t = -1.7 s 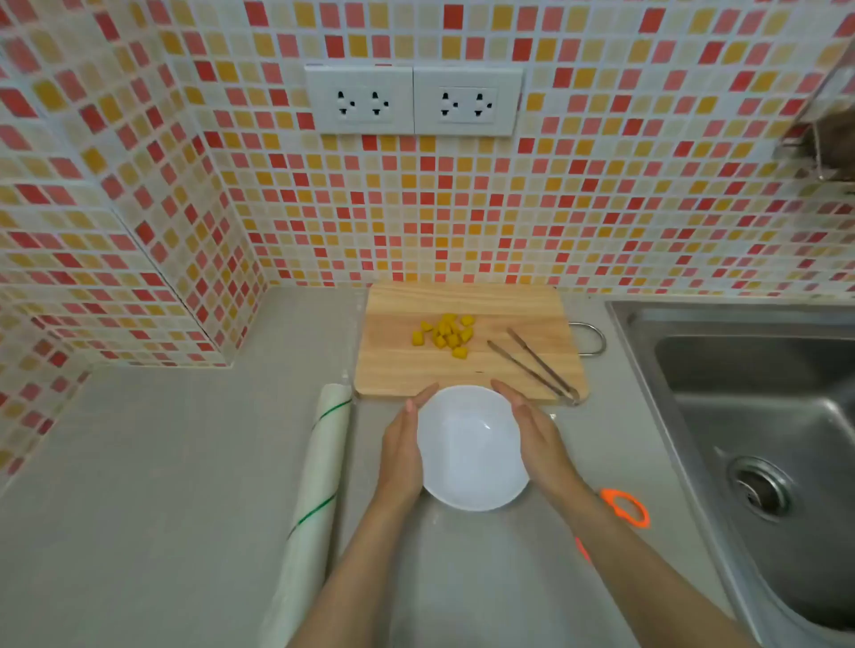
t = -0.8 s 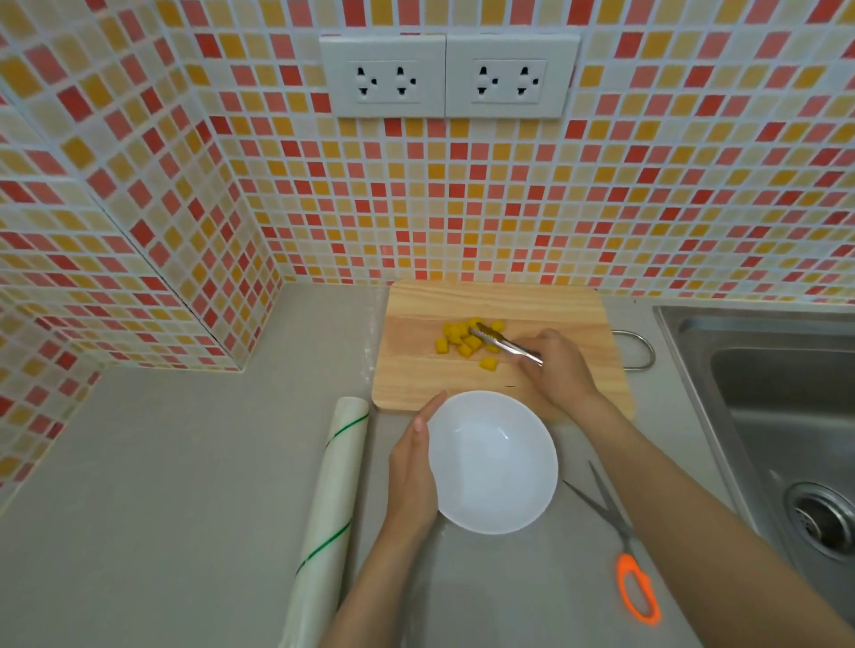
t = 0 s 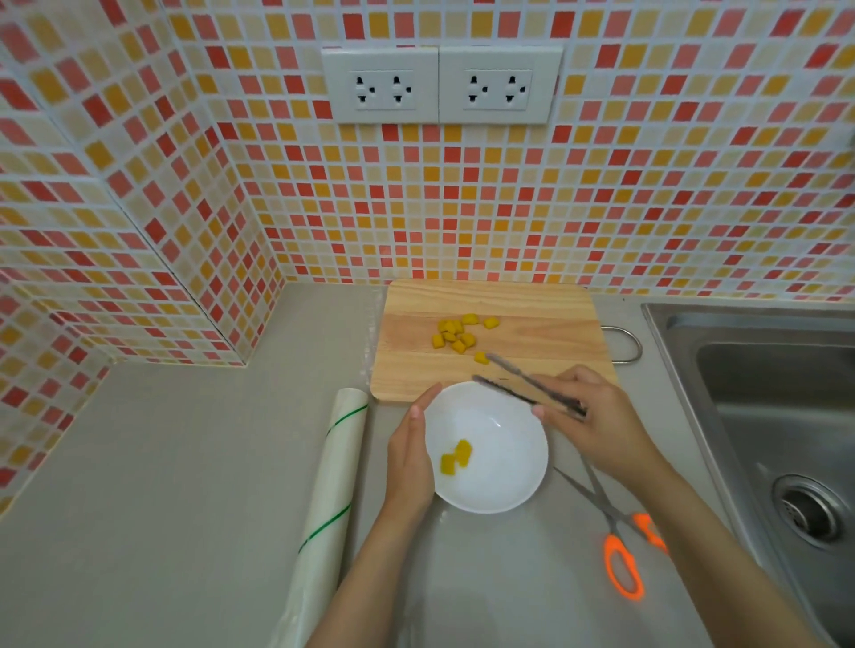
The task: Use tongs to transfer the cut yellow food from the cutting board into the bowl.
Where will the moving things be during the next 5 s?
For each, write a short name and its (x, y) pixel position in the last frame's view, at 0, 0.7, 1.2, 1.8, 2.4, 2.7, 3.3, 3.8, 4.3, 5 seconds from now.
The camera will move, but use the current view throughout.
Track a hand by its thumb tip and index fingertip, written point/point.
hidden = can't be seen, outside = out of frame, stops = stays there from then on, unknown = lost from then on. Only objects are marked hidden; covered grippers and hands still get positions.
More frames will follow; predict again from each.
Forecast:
metal tongs: (533, 390) (508, 352) (538, 417) (446, 315) (462, 339) (531, 435) (529, 334) (504, 325) (534, 413) (490, 334)
yellow food pieces: hidden (482, 337) (492, 448) stops
yellow food piece: (437, 341) (437, 341) (437, 341) (437, 341) (421, 326) (479, 426) (489, 469) stops
yellow food pieces: (481, 321) (481, 321) (481, 321) (481, 321) (481, 321) (481, 321) (481, 321) (473, 316) (494, 415) (483, 443)
right hand: (534, 409)/(528, 373) (511, 357)/(505, 344) (540, 437)/(530, 399) (443, 319)/(444, 304) (466, 339)/(453, 329) (539, 446)/(522, 423) (528, 342)/(527, 322) (508, 325)/(498, 314) (537, 427)/(527, 397) (483, 339)/(484, 333)

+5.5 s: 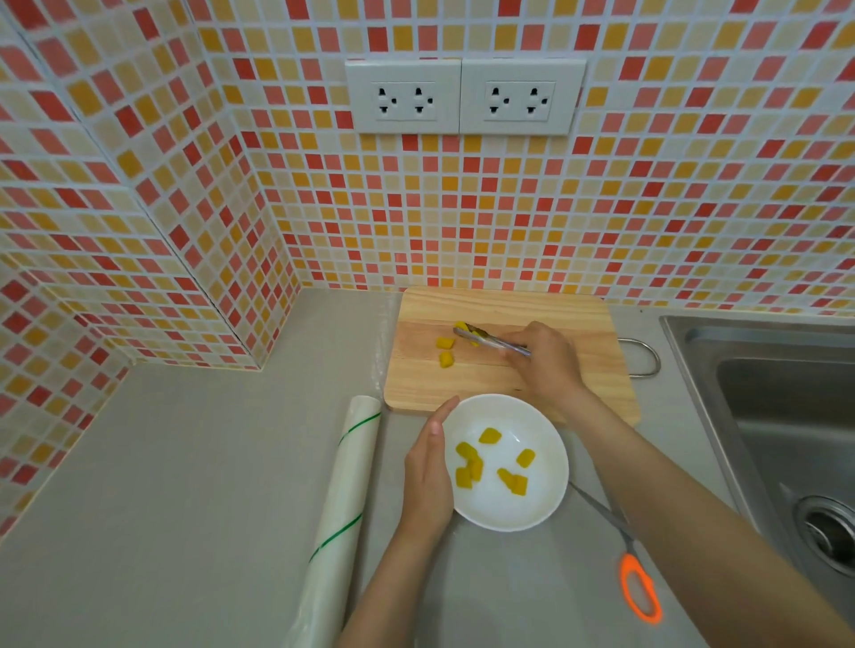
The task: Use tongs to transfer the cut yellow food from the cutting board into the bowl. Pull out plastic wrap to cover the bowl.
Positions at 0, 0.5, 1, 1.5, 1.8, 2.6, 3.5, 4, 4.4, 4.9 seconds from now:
metal tongs: (501, 343) (554, 423) (515, 350) (475, 355) (487, 354) (559, 412) (559, 376) (571, 386) stops
roll of plastic wrap: (338, 525) (338, 525) (338, 525) (338, 525) (338, 525) (338, 525) (338, 525) (335, 549) (350, 545) (417, 503)
yellow food pieces: (469, 330) (499, 463) (499, 463) (499, 463) (499, 463) (499, 463) hidden hidden hidden hidden
yellow food pieces: (445, 351) (445, 351) (445, 351) (449, 345) (454, 343) (500, 448) (500, 448) (500, 448) (500, 448) hidden
left hand: (436, 418)/(462, 398) (434, 418)/(463, 399) (434, 416)/(461, 397) (435, 416)/(460, 397) (436, 416)/(463, 398) (435, 416)/(464, 398) (443, 414)/(434, 380) (269, 467)/(285, 441) (279, 482)/(322, 450) (407, 451)/(409, 403)
right hand: (502, 344)/(494, 334) (555, 442)/(546, 407) (507, 356)/(508, 340) (481, 358)/(477, 360) (487, 359)/(481, 352) (558, 426)/(552, 392) (557, 379)/(582, 340) (334, 528)/(342, 514) (348, 505)/(342, 495) (413, 444)/(419, 429)

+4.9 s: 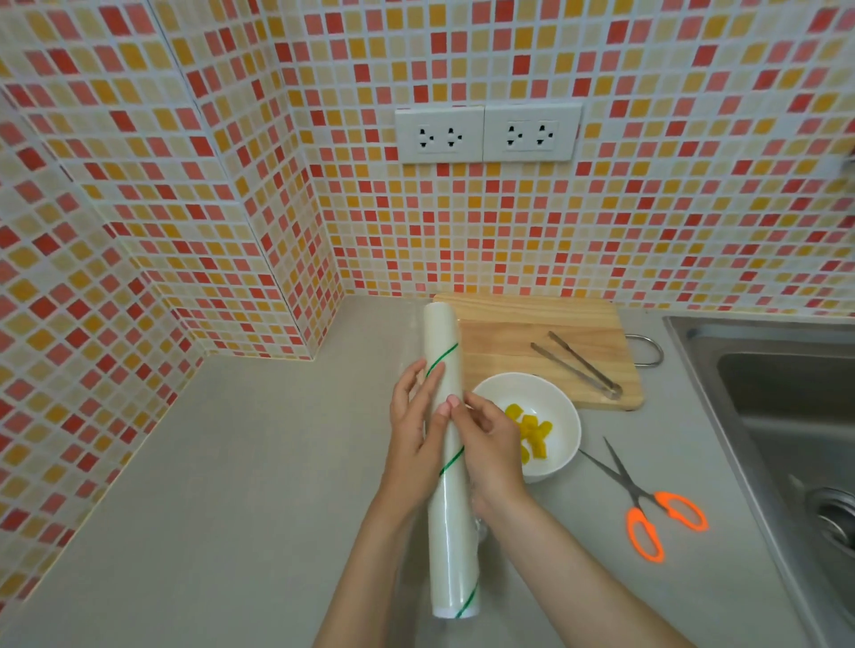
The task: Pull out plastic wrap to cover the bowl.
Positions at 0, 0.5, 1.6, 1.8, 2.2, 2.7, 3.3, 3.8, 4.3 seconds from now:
roll of plastic wrap: (449, 458) (477, 444) (461, 433) (468, 441) (468, 446) (471, 425) (467, 436) (466, 419) (454, 434)
clear sheet of plastic wrap: hidden hidden (493, 449) (500, 461) (506, 451) (526, 438) (542, 441) (553, 435) (542, 432)
left hand: (444, 399)/(446, 362) (475, 388)/(467, 345) (459, 374)/(451, 330) (483, 381)/(478, 330) (483, 387)/(466, 333) (507, 394)/(459, 329) (482, 361)/(483, 320) (484, 360)/(472, 314) (466, 373)/(469, 340)
right hand: (447, 399)/(451, 392) (488, 394)/(488, 398) (493, 401)/(493, 407) (503, 363)/(493, 385) (529, 362)/(521, 378) (563, 342)/(550, 354) (604, 351)/(595, 361) (639, 353)/(628, 363) (623, 381)/(616, 392)

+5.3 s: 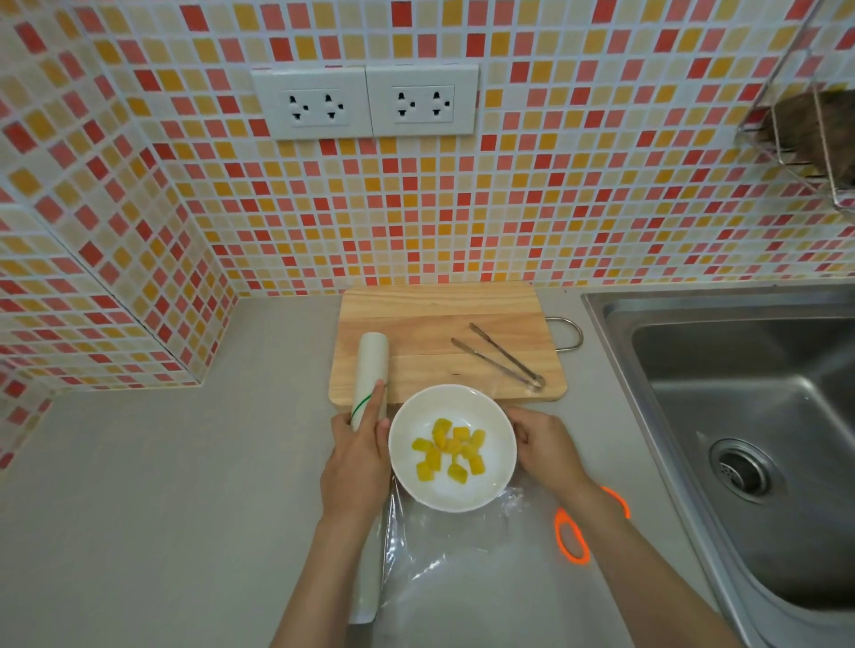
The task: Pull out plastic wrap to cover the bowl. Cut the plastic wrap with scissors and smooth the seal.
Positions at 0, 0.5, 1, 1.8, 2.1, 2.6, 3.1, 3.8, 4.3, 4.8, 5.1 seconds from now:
roll of plastic wrap: (369, 470) (367, 475) (365, 482) (368, 482) (367, 483) (365, 483) (351, 484) (337, 487) stops
orange-handled scissors: (566, 497) (566, 497) (566, 497) (566, 497) (566, 497) (566, 497) (566, 497) (566, 497) (566, 497) (579, 520) (591, 550)
clear sheet of plastic wrap: (453, 454) (452, 453) (451, 451) (451, 453) (451, 450) (447, 450) (439, 450) stops
left hand: (383, 414)/(379, 377) (379, 422)/(373, 383) (379, 424)/(372, 386) (385, 428)/(377, 389) (384, 425)/(375, 389) (378, 422)/(370, 387) (368, 437)/(333, 385) (345, 432)/(322, 392) (329, 457)/(322, 402) stops
right hand: (506, 435)/(485, 423) (484, 374)/(464, 363) (490, 365)/(458, 383) (507, 447)/(536, 422) (501, 442)/(525, 418) (443, 506)/(482, 374) (441, 506)/(481, 376) (443, 507)/(479, 377) (565, 456)/(574, 436) (577, 518)/(591, 515) (590, 559)/(604, 565)

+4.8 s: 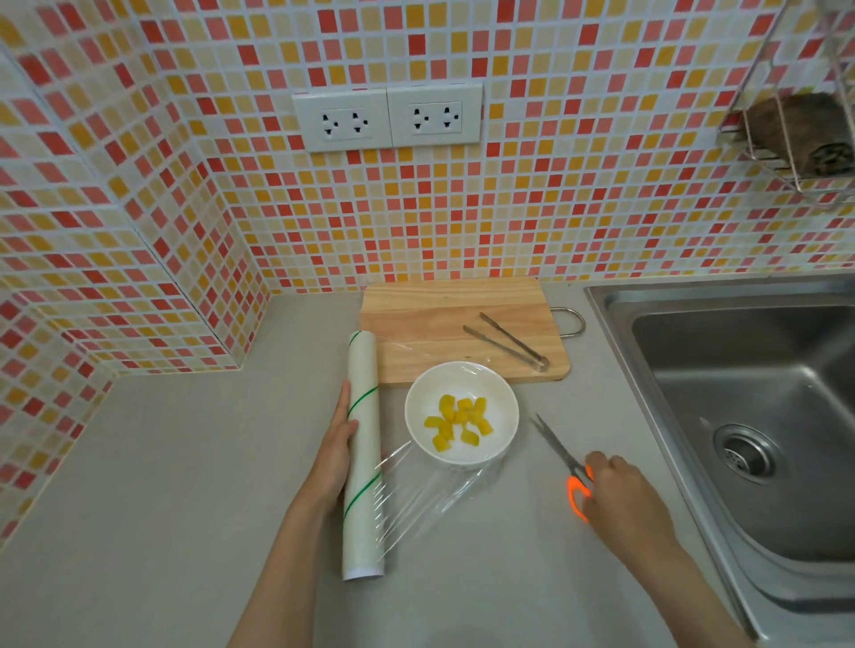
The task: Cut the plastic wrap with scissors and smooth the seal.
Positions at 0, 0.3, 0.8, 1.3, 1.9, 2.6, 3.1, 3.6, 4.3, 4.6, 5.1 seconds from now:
roll of plastic wrap: (363, 452) (366, 450) (368, 446) (370, 447) (370, 448) (369, 450) (365, 451) (359, 454) (340, 458) (331, 462) (320, 475)
orange-handled scissors: (577, 469) (586, 492) (468, 624) (403, 569) (391, 542) (363, 505) (343, 482) (323, 457) (298, 425) (292, 411) (286, 385)
left hand: (356, 421)/(348, 379) (355, 420)/(347, 378) (354, 419)/(345, 380) (353, 420)/(345, 380) (353, 424)/(344, 383) (349, 425)/(339, 386) (343, 426)/(333, 385) (337, 429)/(327, 385) (319, 435)/(310, 392) (308, 433)/(296, 387) (301, 439)/(290, 393)
right hand: (578, 476)/(591, 475) (590, 511)/(602, 514) outside/(475, 637) (390, 592)/(414, 589) (373, 550)/(408, 560) (361, 490)/(398, 521) (351, 460)/(384, 495) (336, 436)/(368, 473) (319, 391)/(343, 429) (314, 379)/(336, 415) (313, 352)/(334, 389)

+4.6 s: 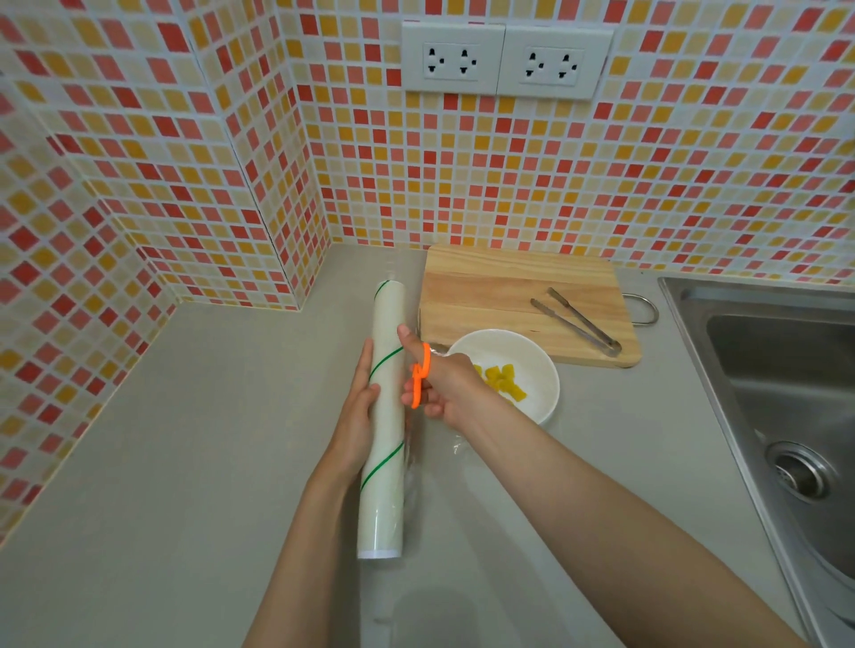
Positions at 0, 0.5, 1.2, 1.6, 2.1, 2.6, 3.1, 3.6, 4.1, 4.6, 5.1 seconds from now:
white bowl: (502, 379) (502, 379) (502, 379) (502, 379) (502, 379) (502, 379) (519, 392) (514, 394) (511, 399) (511, 410) (523, 411)
roll of plastic wrap: (386, 415) (374, 424) (345, 454) (375, 429) stops
orange-handled scissors: (422, 349) (415, 318) (382, 274) (599, 354) (621, 414) (661, 379) stops
clear sheet of plastic wrap: (502, 381) (502, 381) (502, 381) (502, 381) (502, 381) (502, 381) (512, 398) (508, 400) (505, 406) (505, 413) (514, 417)
left hand: (376, 382)/(370, 334) (370, 387)/(363, 340) (342, 418)/(326, 365) (388, 414)/(351, 358) (402, 396)/(366, 348) (440, 367)/(414, 354) (442, 342)/(455, 361) (447, 349)/(442, 341) (459, 372)/(451, 355) (451, 359)/(442, 349) (461, 389)/(438, 364)
right hand: (393, 328)/(408, 367) (392, 301)/(408, 342) (367, 270)/(381, 307) (582, 381)/(595, 374) (625, 435)/(630, 439) (546, 369)/(557, 341) (583, 383)/(575, 377) (535, 340)/(522, 322) (551, 344)/(515, 354) (572, 368)/(550, 361) (541, 331)/(502, 342)

